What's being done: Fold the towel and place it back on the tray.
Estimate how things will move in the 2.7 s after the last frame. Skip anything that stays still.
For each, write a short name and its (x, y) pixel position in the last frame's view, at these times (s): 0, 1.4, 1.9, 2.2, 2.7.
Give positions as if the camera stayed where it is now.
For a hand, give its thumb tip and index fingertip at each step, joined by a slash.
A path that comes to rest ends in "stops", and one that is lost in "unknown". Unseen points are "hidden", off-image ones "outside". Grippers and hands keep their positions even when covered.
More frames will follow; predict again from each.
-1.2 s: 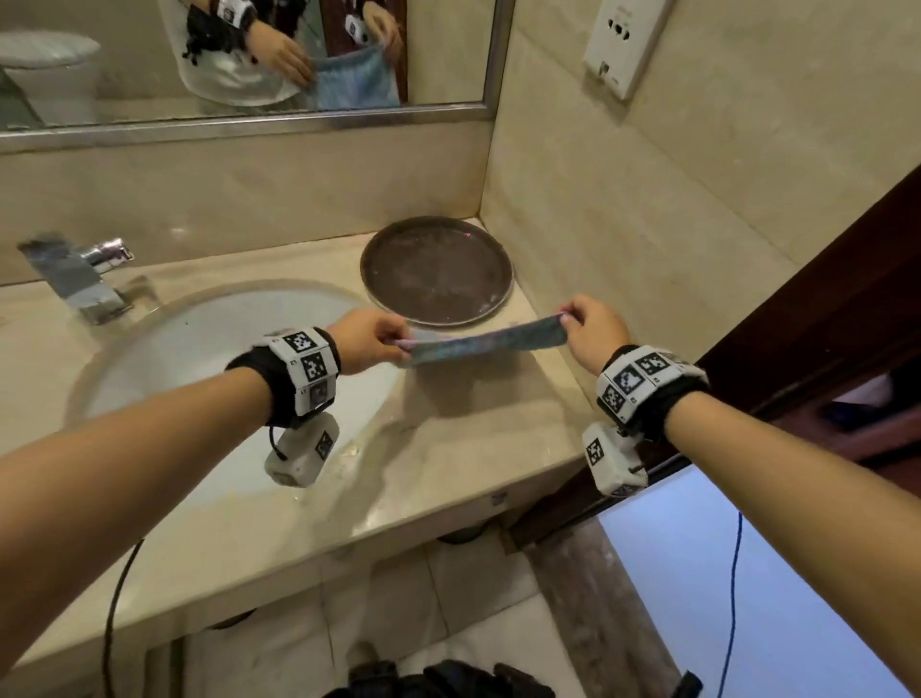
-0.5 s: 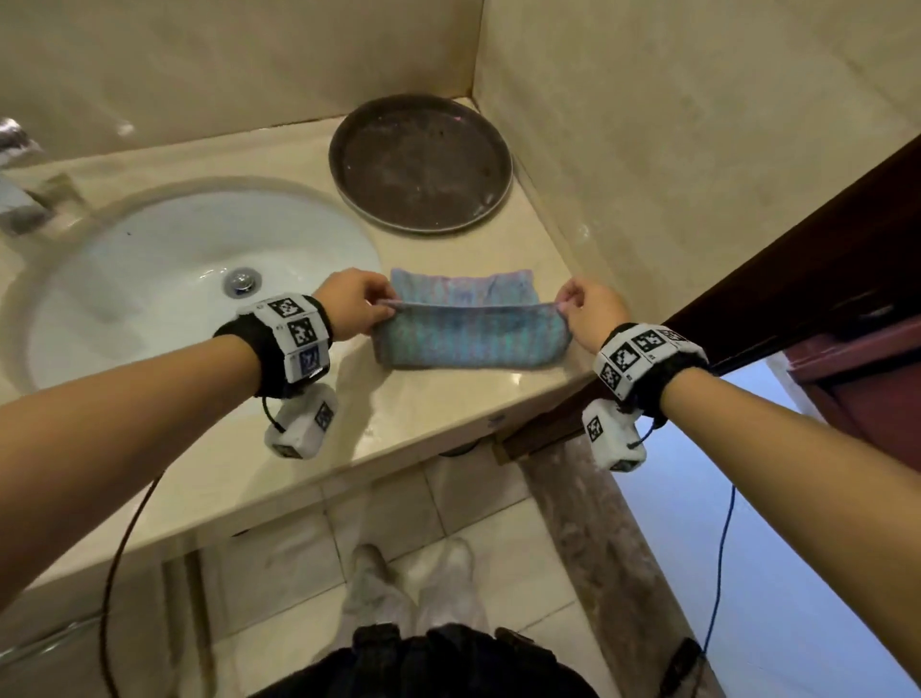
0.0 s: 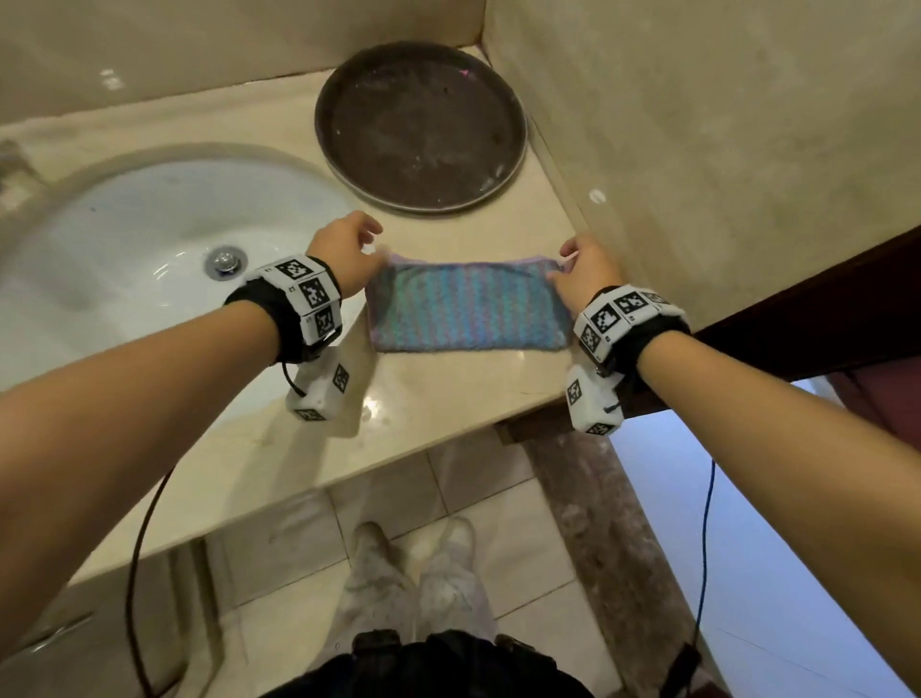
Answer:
blue and purple towel: (469, 305) (402, 308) (412, 306) (371, 238) (343, 108)
left hand: (387, 248)/(376, 232) (354, 298)/(356, 287) (369, 313)/(376, 302) (332, 238)/(337, 260) (302, 116)/(304, 104)
right hand: (550, 267)/(558, 258) (412, 266)/(423, 261) (424, 286)/(446, 294) (352, 208)/(369, 208) (375, 57)/(346, 53)

